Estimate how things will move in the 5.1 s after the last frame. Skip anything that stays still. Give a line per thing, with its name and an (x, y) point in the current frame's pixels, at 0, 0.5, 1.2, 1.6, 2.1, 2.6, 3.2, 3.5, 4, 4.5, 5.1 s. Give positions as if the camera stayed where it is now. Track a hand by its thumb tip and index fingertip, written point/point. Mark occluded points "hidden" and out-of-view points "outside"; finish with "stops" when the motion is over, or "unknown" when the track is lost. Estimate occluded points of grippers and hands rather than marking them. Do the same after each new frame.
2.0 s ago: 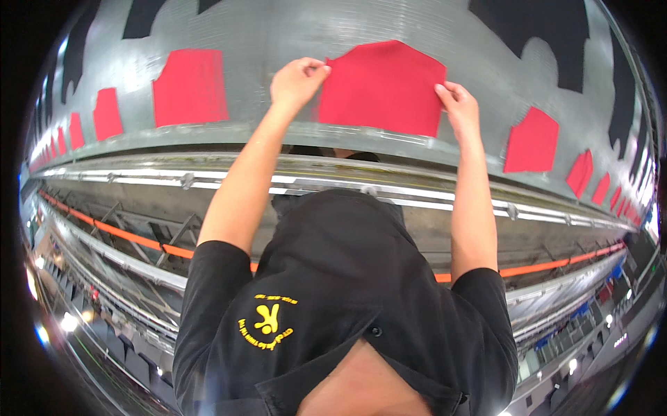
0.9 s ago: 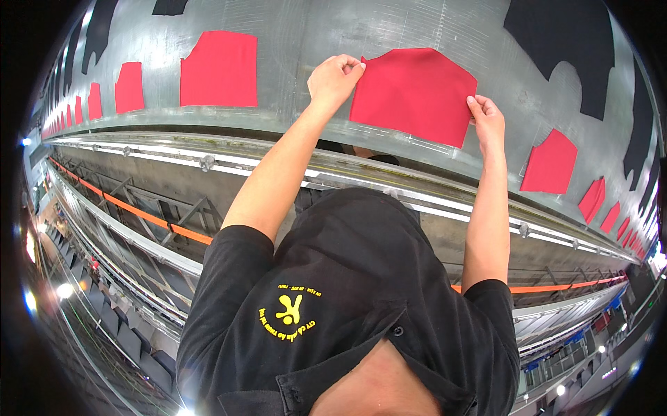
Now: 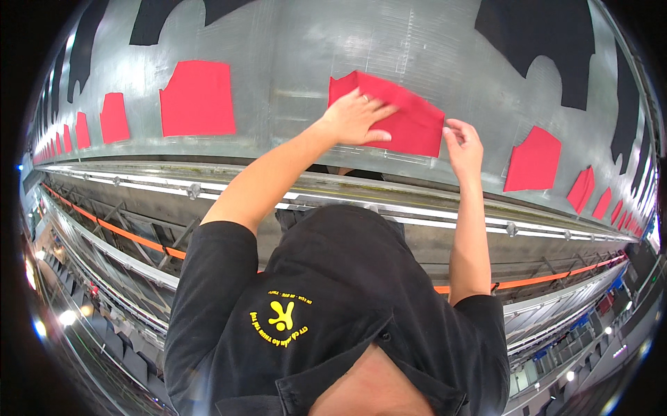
red fabric panel: (390, 116) (389, 103) stops
left hand: (389, 137)/(399, 100) (375, 120)/(374, 88) (362, 145)/(343, 108) (276, 230)/(289, 214) (329, 217)/(331, 203) (444, 227)/(431, 215) (447, 260)/(444, 251) (429, 265)/(426, 256) (475, 234)/(469, 223) (474, 218)/(466, 207) (498, 181)/(489, 158)
right hand: (444, 128)/(446, 121) (362, 113)/(382, 83) (394, 98)/(413, 74) (384, 73)/(398, 53) (390, 112)/(387, 88) (490, 165)/(484, 153) (528, 202)/(526, 187) (552, 190)/(550, 177) (536, 133)/(541, 122) (533, 118)/(532, 117) (540, 152)/(537, 144)

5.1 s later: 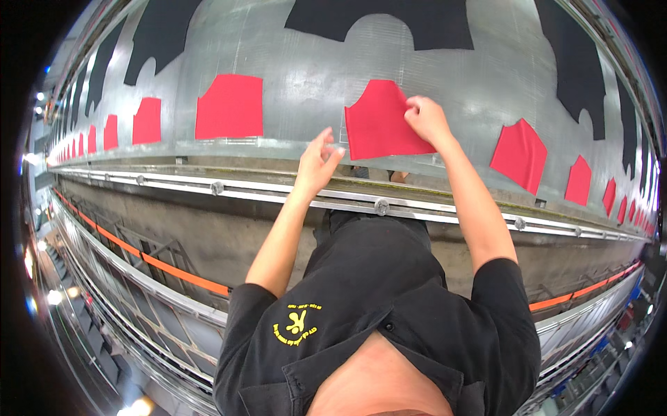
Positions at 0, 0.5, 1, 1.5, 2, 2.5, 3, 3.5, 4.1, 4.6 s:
red fabric panel: (384, 124) (390, 186) (388, 153) (392, 130) (393, 120) (393, 119) (392, 118) (393, 116) (405, 124) (386, 114)
left hand: (342, 151)/(330, 130) (345, 180)/(349, 174) (350, 133)/(349, 131) (352, 107)/(348, 108) (353, 97)/(349, 97) (352, 96)/(347, 96) (351, 97)/(346, 97) (351, 97)/(345, 97) (407, 156)/(407, 126) (415, 120)/(414, 91)
right hand: (412, 113)/(409, 107) (436, 190)/(431, 183) (437, 139)/(434, 137) (446, 111)/(444, 110) (445, 102)/(444, 101) (444, 100)/(443, 99) (443, 100)/(443, 98) (443, 100)/(442, 99) (449, 112)/(449, 108) (421, 136)/(426, 124)

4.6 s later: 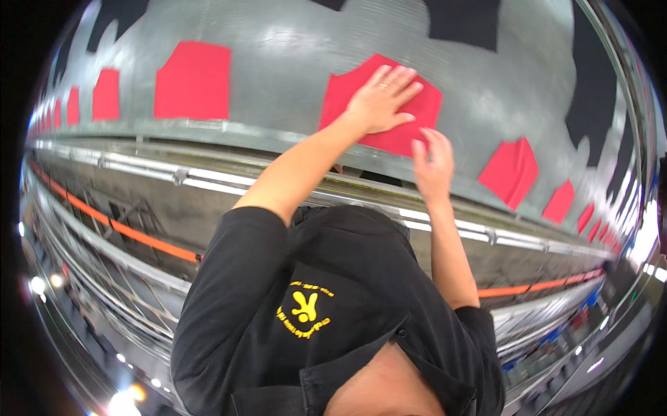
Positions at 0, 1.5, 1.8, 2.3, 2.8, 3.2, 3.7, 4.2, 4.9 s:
red fabric panel: (510, 172) (510, 172) (510, 172) (510, 178) (520, 185) (517, 183) (527, 201) (520, 235) (513, 191)
left hand: (411, 117)/(418, 84) (410, 129)/(401, 94) (423, 157)/(409, 125) (459, 183)/(453, 163) (508, 139)/(501, 126) (505, 141)/(500, 133) (513, 178)/(511, 171) (498, 222)/(495, 214) (484, 169)/(476, 161)
right hand: (415, 142)/(423, 129) (513, 226)/(516, 216) (529, 184)/(534, 177) (528, 161)/(531, 155) (523, 199)/(522, 192) (526, 174)/(525, 165) (522, 183)/(531, 169) (523, 223)/(520, 218) (527, 179)/(524, 172)

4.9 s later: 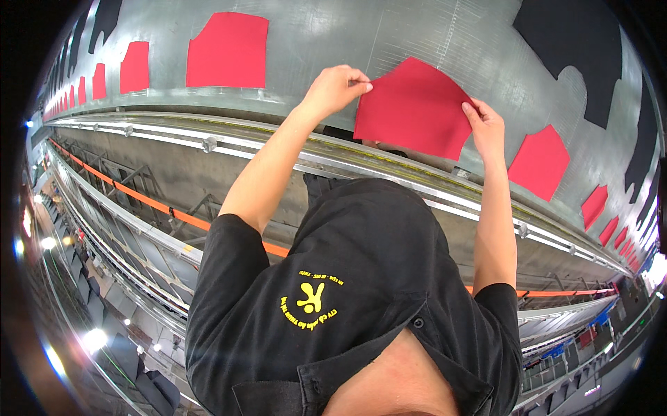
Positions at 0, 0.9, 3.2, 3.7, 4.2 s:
red fabric panel: (414, 109) (419, 85) (427, 83) stops
left hand: (369, 88)/(364, 82) (376, 55)/(369, 52) (442, 138)/(449, 105) (396, 88)/(385, 50) (407, 77)/(395, 40)
right hand: (464, 105)/(463, 99) (470, 77)/(469, 74) (437, 89)/(455, 73) (434, 86)/(461, 67) (448, 126)/(466, 111)

